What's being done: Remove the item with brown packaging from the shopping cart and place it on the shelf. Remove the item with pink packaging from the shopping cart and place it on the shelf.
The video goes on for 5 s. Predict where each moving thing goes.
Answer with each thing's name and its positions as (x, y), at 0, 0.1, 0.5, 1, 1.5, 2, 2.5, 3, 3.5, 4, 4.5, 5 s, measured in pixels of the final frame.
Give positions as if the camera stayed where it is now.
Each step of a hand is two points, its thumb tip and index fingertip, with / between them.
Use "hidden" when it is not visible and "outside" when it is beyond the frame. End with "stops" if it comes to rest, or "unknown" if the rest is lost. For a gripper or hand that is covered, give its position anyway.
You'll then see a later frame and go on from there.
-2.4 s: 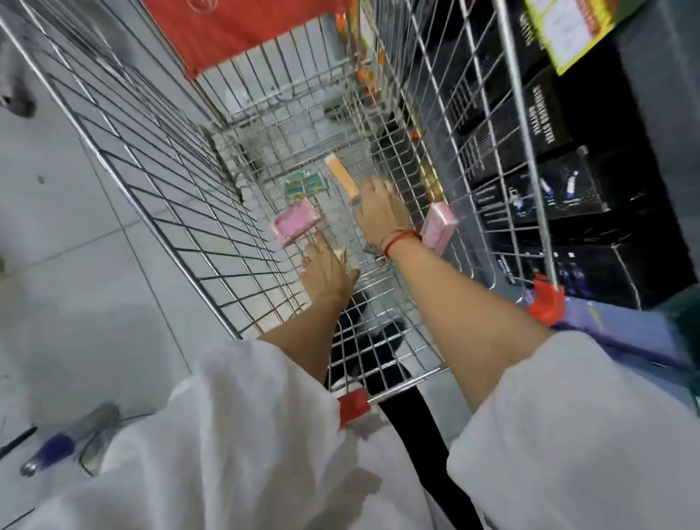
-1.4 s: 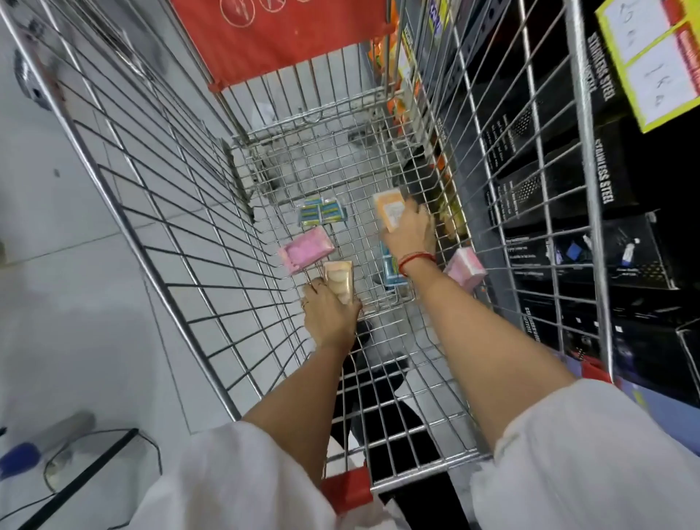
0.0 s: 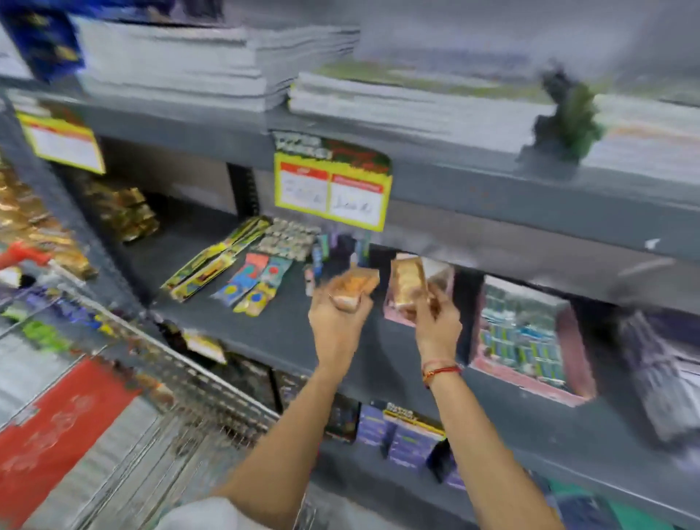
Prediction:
orange-brown small pack: (353, 286) (381, 289) (401, 285) (404, 279) (404, 295) (409, 290) (409, 290) (409, 290) (409, 290) (409, 290) (409, 290) hidden
tan-brown small pack: (408, 282) (430, 292) (428, 289) (431, 289) (431, 299) (432, 301) (432, 301) (432, 301) (432, 301) (432, 301) (432, 301) hidden
pink small pack: outside outside outside outside outside outside outside outside outside (175, 512) (170, 427) (358, 291)
pink small pack: (270, 454) (270, 454) (270, 454) (270, 454) (270, 454) (270, 454) (270, 454) (270, 454) (251, 465) (229, 478) (229, 388) (407, 293)
left hand: (363, 300)/(341, 284) (392, 300)/(374, 282) (421, 304)/(415, 286) (399, 297)/(408, 283) (399, 314)/(403, 294) (352, 299)/(352, 287) (165, 444)/(161, 432) outside outside (198, 515)/outside (195, 438)/(166, 438) (369, 312)/(353, 320)
right hand: (416, 292)/(418, 288) (432, 289)/(438, 291) (435, 305)/(435, 291) (428, 311)/(433, 299) (436, 322)/(439, 307) (380, 310)/(379, 292) (197, 453)/(192, 441) (241, 482)/(235, 475) (258, 461)/(258, 462) (231, 493)/(224, 464) (236, 411)/(243, 369) (392, 288)/(409, 290)

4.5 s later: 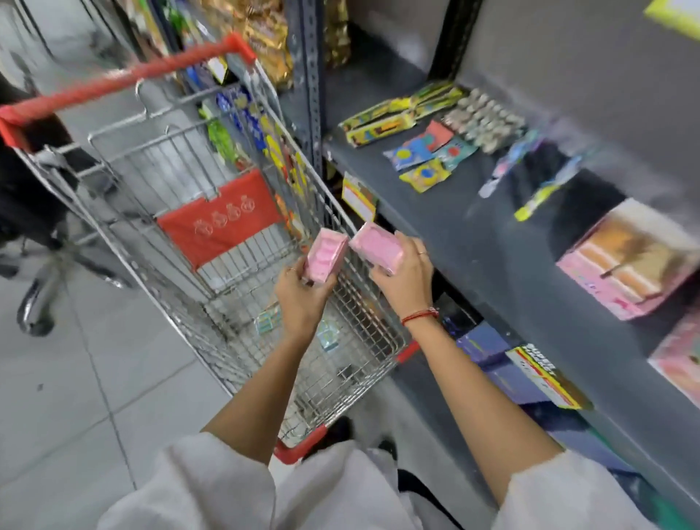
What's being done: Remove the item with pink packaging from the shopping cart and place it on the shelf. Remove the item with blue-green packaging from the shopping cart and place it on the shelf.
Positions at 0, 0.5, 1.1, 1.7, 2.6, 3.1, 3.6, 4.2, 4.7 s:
pink small pack: (325, 255) (581, 210) (620, 233) (631, 229) stops
pink small pack: (377, 247) (657, 241) (670, 258) stops
blue-green striped packet: (268, 320) (268, 320) (268, 320) (268, 320) (268, 320) (281, 318) (286, 315) (357, 224) (620, 227)
blue-green striped packet: (328, 334) hidden hidden hidden hidden (321, 329) (321, 310) (403, 234) (676, 260)
left hand: (338, 274)/(314, 261) (582, 241)/(559, 241) (599, 254)/(608, 233) (570, 222)/(579, 200) (282, 318)/(283, 304) (270, 332)/(265, 310) (290, 326)/(284, 326) (356, 230)/(359, 235) (606, 231)/(608, 230)
right hand: (378, 270)/(396, 237) (650, 225)/(655, 239) (685, 278)/(692, 264) (611, 235)/(626, 216) (312, 316)/(313, 303) (317, 340)/(336, 319) (320, 309)/(326, 309) (397, 235)/(402, 237) (670, 248)/(664, 261)

